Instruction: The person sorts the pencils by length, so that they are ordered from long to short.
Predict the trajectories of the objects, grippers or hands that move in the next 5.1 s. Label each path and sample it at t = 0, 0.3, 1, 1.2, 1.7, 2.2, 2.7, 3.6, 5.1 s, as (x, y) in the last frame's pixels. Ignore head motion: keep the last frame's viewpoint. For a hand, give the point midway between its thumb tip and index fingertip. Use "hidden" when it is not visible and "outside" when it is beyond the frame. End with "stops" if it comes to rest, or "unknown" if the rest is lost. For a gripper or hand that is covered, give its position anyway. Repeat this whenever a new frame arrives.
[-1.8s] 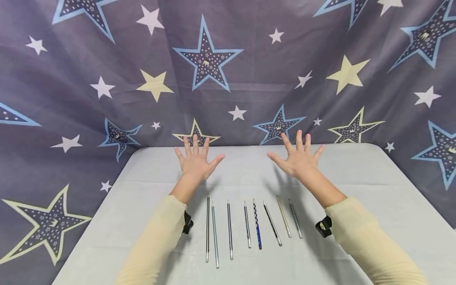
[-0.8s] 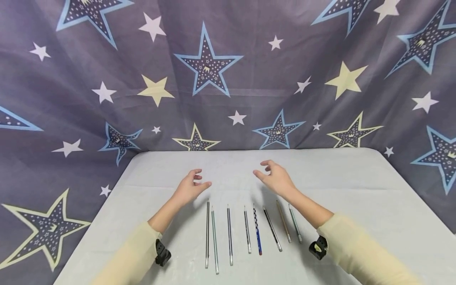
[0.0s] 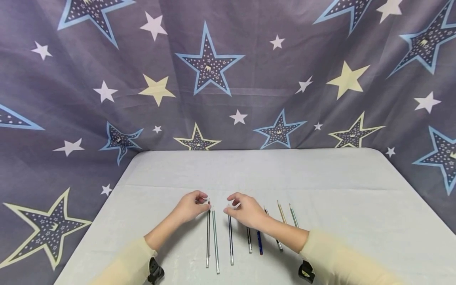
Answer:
black striped pencil: (208, 233) (208, 233) (208, 233) (208, 233) (208, 233) (207, 232) (200, 230) (197, 229) (222, 211)
long green striped pencil: (216, 240) (216, 240) (216, 240) (216, 240) (216, 240) (215, 240) (218, 239) (226, 234) (242, 210)
left hand: (204, 201) (205, 204) (205, 205) (205, 205) (205, 205) (205, 206) (202, 205) (200, 202) (220, 185)
right hand: (222, 204) (214, 212) (206, 220) (205, 221) (205, 222) (207, 223) (210, 221) (215, 221) (235, 196)

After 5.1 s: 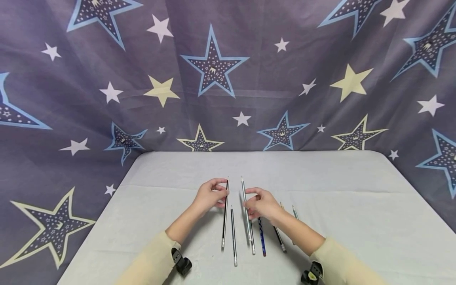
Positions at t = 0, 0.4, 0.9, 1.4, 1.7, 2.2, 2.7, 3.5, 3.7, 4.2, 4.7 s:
black striped pencil: (226, 212) (226, 207) (225, 200) (224, 189) (223, 184) (218, 181) (211, 184) (206, 190) stops
long green striped pencil: (246, 211) (246, 211) (247, 210) (247, 210) (248, 211) (250, 211) (253, 209) (254, 208) (253, 207) (249, 200) (243, 195)
left hand: (223, 186) (224, 181) (224, 174) (222, 164) (221, 161) (217, 160) (210, 164) (205, 173) stops
right hand: (239, 197) (239, 198) (240, 197) (240, 198) (240, 198) (243, 198) (247, 198) (247, 195) (247, 194) (243, 189) (236, 183)

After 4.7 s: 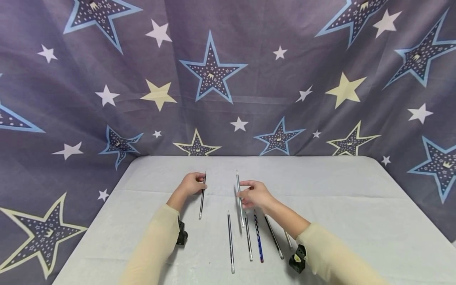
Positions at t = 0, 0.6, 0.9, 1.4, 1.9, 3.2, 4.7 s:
long green striped pencil: (240, 199) (225, 198) (221, 195) (215, 193) (208, 198) (207, 196) (217, 198)
right hand: (233, 188) (219, 187) (216, 184) (212, 183) (207, 185) (206, 187) (211, 183)

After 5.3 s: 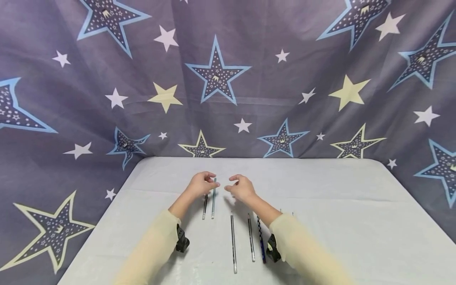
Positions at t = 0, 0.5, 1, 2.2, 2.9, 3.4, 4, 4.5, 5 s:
navy and silver striped pencil: (233, 242) (233, 242) (233, 242) (233, 242) (235, 243) (229, 241) (225, 240) (228, 235) (237, 225)
blue patterned pencil: (260, 237) (260, 237) (260, 237) (260, 237) (264, 239) (264, 238) (266, 235) (265, 229) (262, 222)
left hand: (213, 180) (222, 185) (228, 192) (231, 218) (233, 221) (230, 218) (228, 217) (230, 210) (236, 200)
right hand: (223, 183) (232, 188) (240, 193) (252, 217) (252, 220) (254, 221) (255, 218) (254, 212) (253, 205)

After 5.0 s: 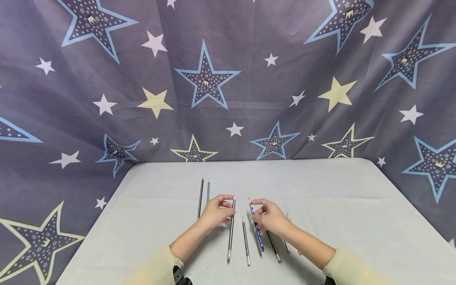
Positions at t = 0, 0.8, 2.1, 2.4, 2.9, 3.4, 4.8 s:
navy and silver striped pencil: (232, 229) (235, 223) (230, 218) (228, 217) (225, 213) (222, 209) (218, 200)
left hand: (230, 204) (232, 200) (227, 196) (224, 194) (221, 190) (217, 187) (214, 183)

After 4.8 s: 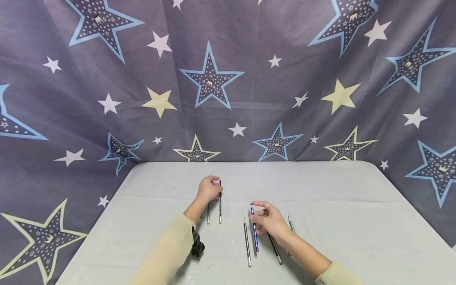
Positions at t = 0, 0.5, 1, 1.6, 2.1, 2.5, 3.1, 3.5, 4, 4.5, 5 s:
blue patterned pencil: (254, 226) (254, 226) (254, 224) (251, 213) (244, 208) (241, 204) (235, 203) (235, 201) (233, 201) stops
right hand: (246, 210) (246, 209) (246, 208) (243, 200) (238, 194) (234, 191) (229, 190) (229, 188) (227, 189) stops

